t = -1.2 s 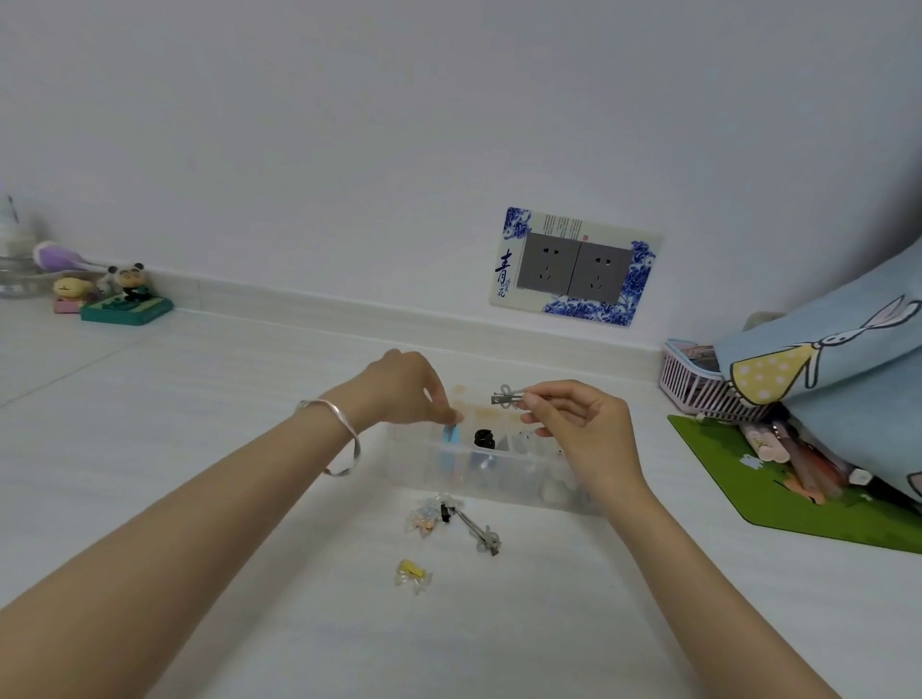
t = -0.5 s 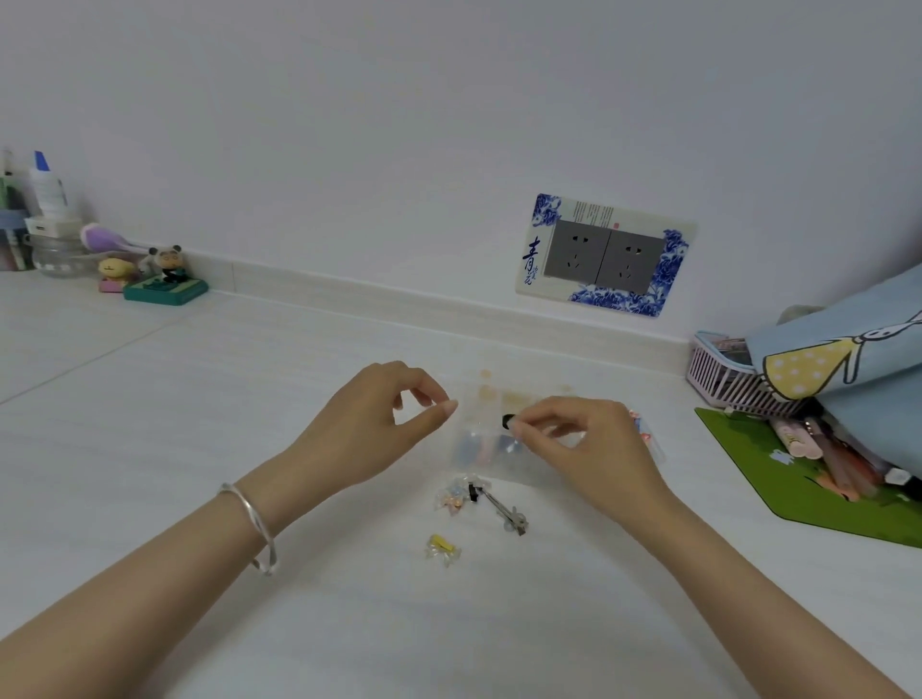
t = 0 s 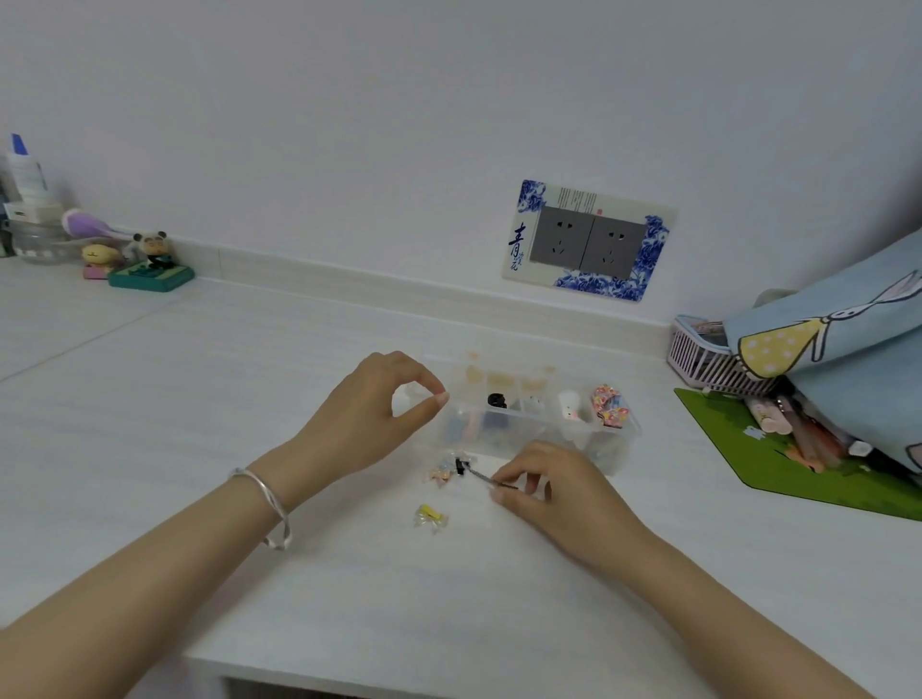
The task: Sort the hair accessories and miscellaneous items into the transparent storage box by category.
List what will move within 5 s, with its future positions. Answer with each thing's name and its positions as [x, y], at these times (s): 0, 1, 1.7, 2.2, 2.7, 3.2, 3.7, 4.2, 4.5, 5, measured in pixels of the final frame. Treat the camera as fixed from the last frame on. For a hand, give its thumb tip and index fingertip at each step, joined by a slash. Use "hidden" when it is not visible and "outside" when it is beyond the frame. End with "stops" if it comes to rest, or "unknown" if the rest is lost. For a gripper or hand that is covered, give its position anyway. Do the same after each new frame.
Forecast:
small peach hair clip: [441, 476] [441, 476] [445, 454] hidden hidden hidden hidden hidden hidden hidden
small clear hair clip: [465, 460] [465, 460] [477, 475] [539, 397] hidden hidden hidden hidden hidden hidden
black and clear hair clip: [460, 467] [460, 467] [460, 467] [460, 467] [460, 467] [482, 502] hidden hidden hidden hidden
yellow and clear hair clip: [429, 517] [429, 517] [429, 517] [429, 517] [429, 517] [431, 512] [435, 414] hidden hidden hidden
small blue and clear hair clip: [447, 461] [447, 461] [447, 461] [447, 461] [447, 461] [447, 461] [447, 461] [447, 461] [447, 461] [478, 445]
left hand: [447, 395]/[447, 397] [435, 437]/[435, 435] [455, 455]/[446, 451] [505, 390]/[498, 390] [447, 501]/[447, 484] [447, 518]/[435, 507] [440, 417]/[424, 418] [502, 376]/[493, 378] [455, 433]/[454, 420] [477, 450]/[484, 444]
right hand: [490, 489]/[490, 483] [468, 409]/[451, 405] [483, 480]/[477, 479] [547, 397]/[547, 397] [508, 442]/[501, 434] [477, 503]/[471, 496] [516, 396]/[513, 383] [554, 382]/[550, 368] [524, 409]/[520, 400] [527, 403]/[523, 395]

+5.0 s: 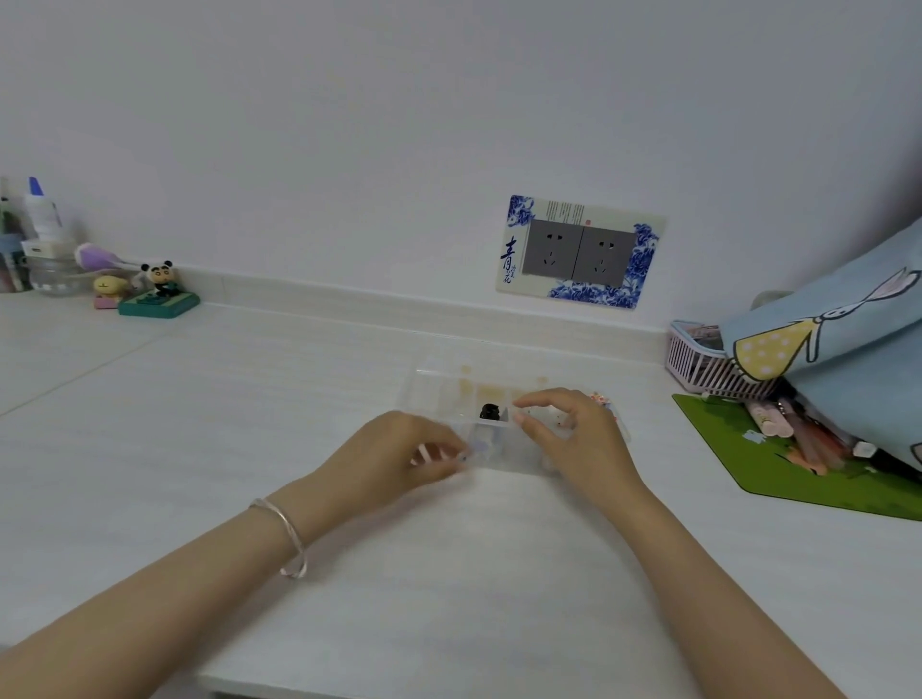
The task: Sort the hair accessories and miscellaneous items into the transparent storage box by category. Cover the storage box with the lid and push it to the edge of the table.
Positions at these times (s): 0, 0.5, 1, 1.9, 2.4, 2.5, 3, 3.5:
transparent storage box with yellow-handled lid: [511, 438] [511, 438] [511, 433] [514, 431] [512, 431] [514, 430] [579, 388] [613, 351]
left hand: [465, 462]/[472, 455] [465, 347]/[446, 326] [446, 337]/[437, 358] [440, 365]/[416, 330] [455, 392]/[445, 339] [468, 428]/[467, 361] [546, 385]/[545, 342] [587, 351]/[586, 318]
right hand: [514, 413]/[510, 405] [610, 357]/[618, 341] [589, 374]/[568, 391] [579, 396]/[590, 359] [591, 397]/[589, 372] [589, 405]/[582, 378] [634, 420]/[630, 370] [658, 375]/[660, 334]

